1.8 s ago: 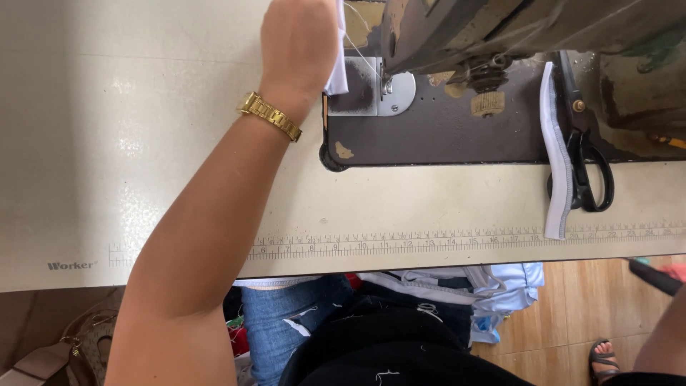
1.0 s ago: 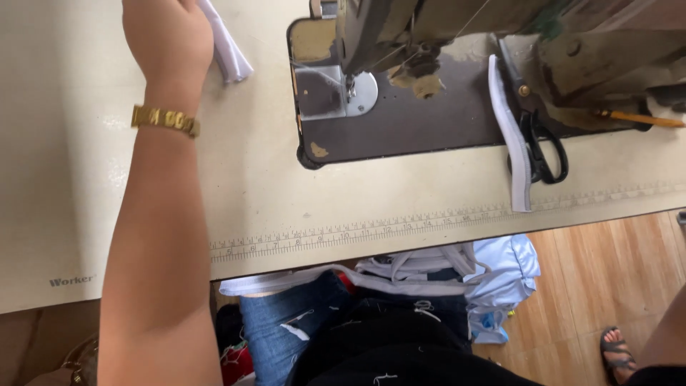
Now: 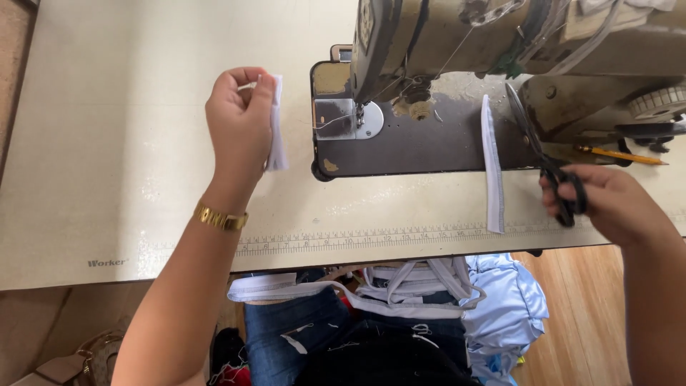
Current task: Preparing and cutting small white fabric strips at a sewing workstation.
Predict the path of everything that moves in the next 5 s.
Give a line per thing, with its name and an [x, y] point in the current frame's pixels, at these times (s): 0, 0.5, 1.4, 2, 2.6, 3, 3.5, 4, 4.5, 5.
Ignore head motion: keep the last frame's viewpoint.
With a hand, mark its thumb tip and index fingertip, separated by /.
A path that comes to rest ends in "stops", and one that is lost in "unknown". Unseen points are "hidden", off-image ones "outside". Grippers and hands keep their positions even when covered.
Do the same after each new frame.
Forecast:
short folded white fabric strip: [278, 123] [268, 161] [309, 211] [331, 187] [338, 187] [340, 194] [338, 195] [293, 172] [300, 173] [356, 218]
black tailor's scissors: [547, 163] [408, 254] [380, 162] [396, 115] [417, 124] [423, 122] [412, 118] [377, 270] [371, 271] [420, 141]
left hand: [265, 77]/[267, 81] [272, 161]/[244, 129] [314, 210]/[286, 168] [302, 282]/[287, 223] [334, 218]/[320, 190] [327, 185]/[328, 174] [334, 209]/[329, 187] [283, 186]/[280, 190] [285, 190]/[284, 190] [347, 230]/[334, 236]
right hand: [559, 191]/[545, 184] [468, 287]/[399, 268] [350, 236]/[369, 211] [345, 173]/[371, 163] [352, 179]/[381, 171] [360, 187]/[388, 174] [352, 193]/[379, 173] [418, 317]/[396, 304] [416, 317]/[394, 307] [374, 239]/[400, 206]

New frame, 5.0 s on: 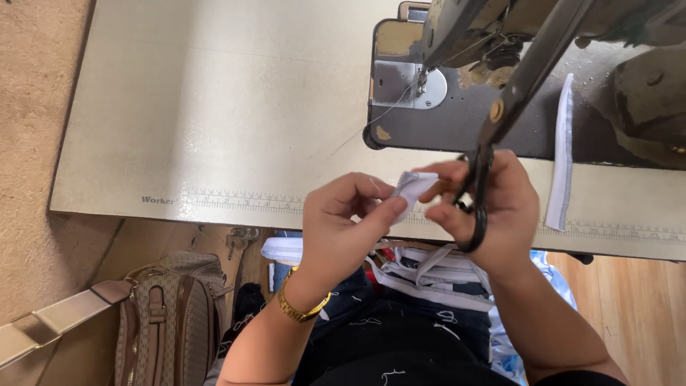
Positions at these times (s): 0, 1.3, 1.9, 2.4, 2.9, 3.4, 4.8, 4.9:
short folded white fabric strip: [413, 189] [348, 176] [352, 188] [314, 183] [338, 182] [354, 202] [591, 120] [591, 120]
black tailor's scissors: [499, 112] [406, 159] [407, 148] [403, 257] [407, 270] [413, 273] [642, 157] [637, 152]
long white fabric strip: [563, 153] [563, 153] [563, 153] [563, 153] [563, 153] [563, 153] [533, 161] [533, 156]
left hand: [401, 200]/[386, 205] [337, 177]/[334, 181] [346, 175]/[343, 169] [314, 156]/[322, 160] [339, 170]/[343, 176] [359, 202]/[346, 208] [555, 132]/[546, 130] [566, 135]/[550, 137]
right hand: [430, 213]/[465, 181] [359, 212]/[392, 183] [366, 213]/[392, 197] [471, 319]/[429, 304] [479, 325]/[433, 312] [491, 332]/[454, 318] [621, 195]/[659, 209] [630, 200]/[642, 183]

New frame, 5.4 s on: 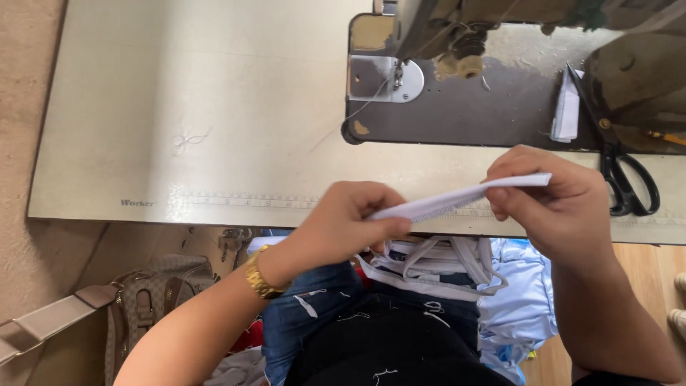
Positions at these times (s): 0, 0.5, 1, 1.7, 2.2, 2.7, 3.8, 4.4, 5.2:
long white fabric strip: [459, 198] [365, 215] [401, 214] [393, 214] [403, 216] [405, 214] [369, 170] [396, 119] [411, 97]
left hand: [409, 228]/[409, 223] [391, 186]/[405, 186] [400, 200]/[425, 193] [399, 216]/[401, 206] [397, 206]/[398, 213] [401, 213]/[400, 212] [321, 169]/[323, 160] [367, 128]/[373, 130] [397, 111]/[388, 118]
right hand: [488, 191]/[488, 186] [379, 253]/[375, 248] [410, 224]/[406, 214] [405, 225]/[437, 232] [403, 227]/[421, 225] [411, 213]/[427, 228] [417, 186]/[426, 176] [419, 109]/[421, 92] [413, 93]/[429, 99]

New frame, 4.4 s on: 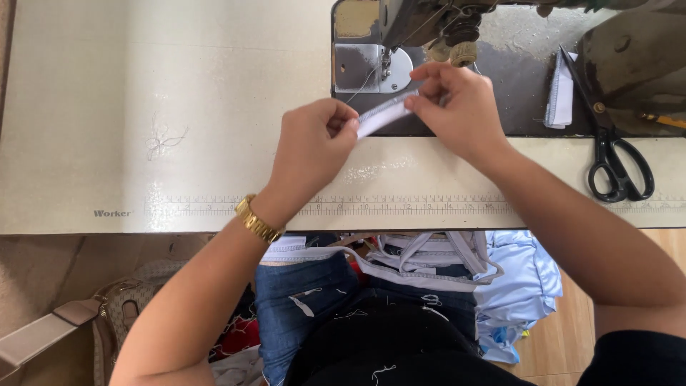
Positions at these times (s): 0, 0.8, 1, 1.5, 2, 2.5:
long white fabric strip: [384, 114] [398, 93] [399, 87] [392, 78] stops
left hand: [354, 124]/[360, 126] [385, 104]/[376, 112] [385, 105]/[378, 111] [379, 95]/[388, 85] [376, 91]/[375, 91] [381, 89]/[374, 94]
right hand: [408, 100]/[410, 82] [401, 84]/[418, 90] [409, 80]/[417, 85] [402, 70]/[411, 79] [401, 64]/[423, 73] [404, 66]/[424, 75]

